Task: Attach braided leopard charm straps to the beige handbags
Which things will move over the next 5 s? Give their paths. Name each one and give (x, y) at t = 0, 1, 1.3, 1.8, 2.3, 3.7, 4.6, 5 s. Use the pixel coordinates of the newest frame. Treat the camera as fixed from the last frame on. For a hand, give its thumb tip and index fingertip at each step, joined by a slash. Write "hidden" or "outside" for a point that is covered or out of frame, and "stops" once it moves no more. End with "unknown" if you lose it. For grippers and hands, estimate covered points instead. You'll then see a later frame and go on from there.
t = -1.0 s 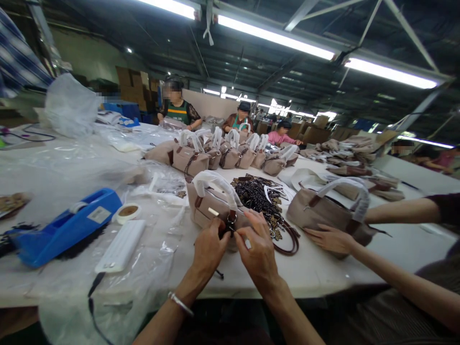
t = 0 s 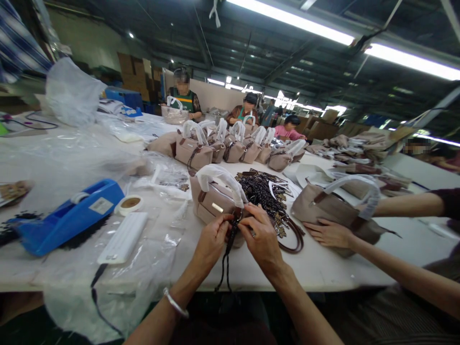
left hand: (228, 223)/(235, 220) (230, 229)/(232, 233) (228, 224)/(228, 221) (231, 223)/(233, 223) (232, 223)/(232, 225) (225, 214)/(226, 217) (233, 215)/(229, 218) (228, 223)/(231, 223)
right hand: (243, 223)/(239, 224) (239, 228)/(233, 226) (239, 231)/(235, 234) (244, 224)/(242, 230) (241, 225)/(239, 232) (247, 212)/(245, 208) (235, 223)/(232, 225) (237, 222)/(233, 225)

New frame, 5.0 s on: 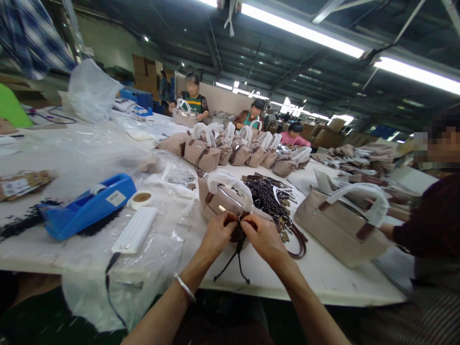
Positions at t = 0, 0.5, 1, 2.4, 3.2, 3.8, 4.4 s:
braided leopard charm strap: (238, 235) (237, 239) (237, 237) (239, 233) (247, 262) (245, 254) (245, 254)
left hand: (236, 222)/(238, 222) (236, 221)/(233, 215) (239, 223)/(233, 213) (238, 210)/(240, 218) (252, 234)/(258, 231) (254, 229)/(250, 234) (248, 224)/(245, 227)
right hand: (245, 222)/(241, 224) (244, 226)/(238, 227) (244, 227)/(241, 221) (249, 214)/(242, 211) (257, 214)/(255, 219) (275, 207)/(276, 209) (253, 229)/(248, 227)

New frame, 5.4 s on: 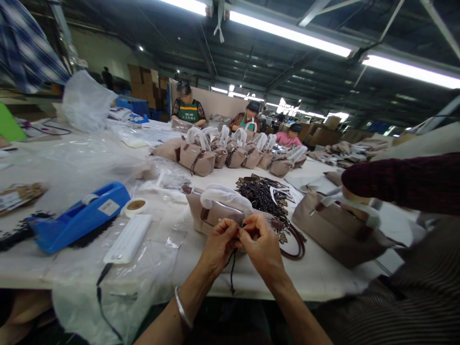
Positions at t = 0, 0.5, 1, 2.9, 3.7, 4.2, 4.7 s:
beige handbag with wrapped handles: (223, 216) (223, 216) (227, 220) (178, 151) (221, 152) stops
braided leopard charm strap: hidden hidden hidden hidden hidden (246, 224) (252, 231)
left hand: (238, 224)/(236, 231) (240, 225)/(235, 234) (212, 220)/(213, 224) unknown
right hand: (245, 231)/(245, 225) (241, 230)/(245, 225) (257, 229)/(259, 207) (168, 162)/(161, 157) (217, 169)/(218, 166) (227, 190)/(226, 188) (261, 231)/(266, 218)

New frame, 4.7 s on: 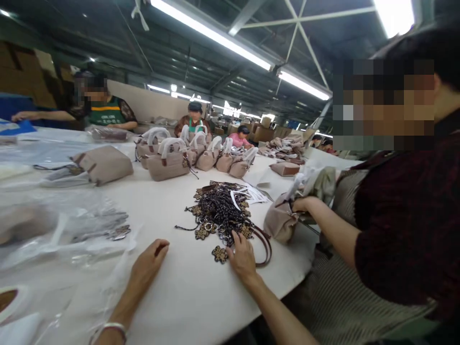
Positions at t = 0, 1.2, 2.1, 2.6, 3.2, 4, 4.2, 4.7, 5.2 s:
braided leopard charm strap: (221, 254) (208, 261) (213, 269) (202, 311) outside outside outside outside outside
left hand: (168, 246)/(169, 246) (203, 249)/(205, 252) (205, 251)/(209, 255) (195, 298)/(197, 283) (185, 329)/(189, 311) (210, 331)/(210, 333) (207, 325)/(207, 338) (203, 329)/(208, 334) outside/(217, 344)
right hand: (230, 247)/(232, 231) (234, 249)/(230, 242) (218, 260)/(222, 256) (208, 292)/(208, 279) (210, 341)/(208, 323) (227, 337)/(217, 332) outside/(211, 337) (221, 325)/(215, 330) (220, 335)/(215, 337)

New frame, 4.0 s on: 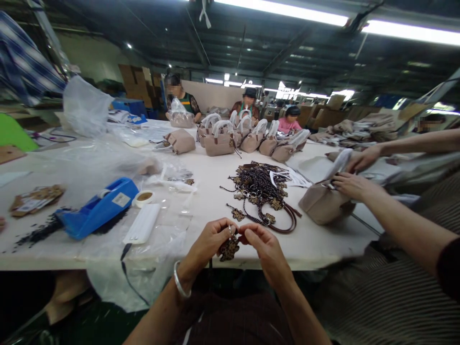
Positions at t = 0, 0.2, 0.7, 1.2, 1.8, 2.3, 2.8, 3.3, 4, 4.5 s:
braided leopard charm strap: (230, 245) (231, 242) (240, 246) (236, 248) (236, 253) (228, 239) (226, 244) (233, 246) (234, 241) (232, 250)
left hand: (237, 226)/(237, 233) (236, 226)/(235, 235) (233, 225)/(236, 233) (236, 237)/(240, 235) (228, 225)/(227, 233) (227, 223)/(224, 242) (229, 224)/(227, 241) (234, 231)/(236, 236) (235, 235)/(236, 235) (237, 240)/(234, 237)
right hand: (246, 231)/(241, 231) (238, 236)/(237, 233) (244, 227)/(240, 232) (242, 227)/(240, 233) (239, 231)/(236, 240) (242, 228)/(240, 228) (234, 239)/(231, 226) (238, 231)/(241, 235) (245, 228)/(244, 235) (246, 235)/(244, 239)

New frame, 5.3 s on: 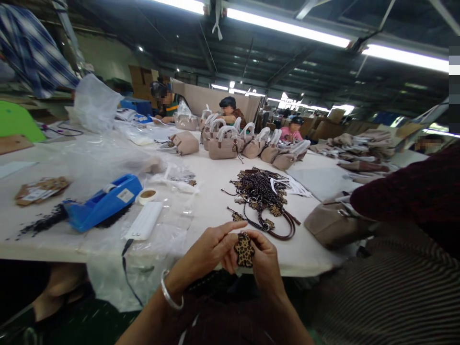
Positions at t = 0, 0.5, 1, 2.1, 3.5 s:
braided leopard charm strap: (244, 249) (237, 239) (234, 243) (241, 244) (240, 244)
left hand: (238, 233)/(246, 225) (236, 231)/(235, 235) (239, 232)/(239, 236) (238, 226)/(239, 231) (244, 235)/(237, 240)

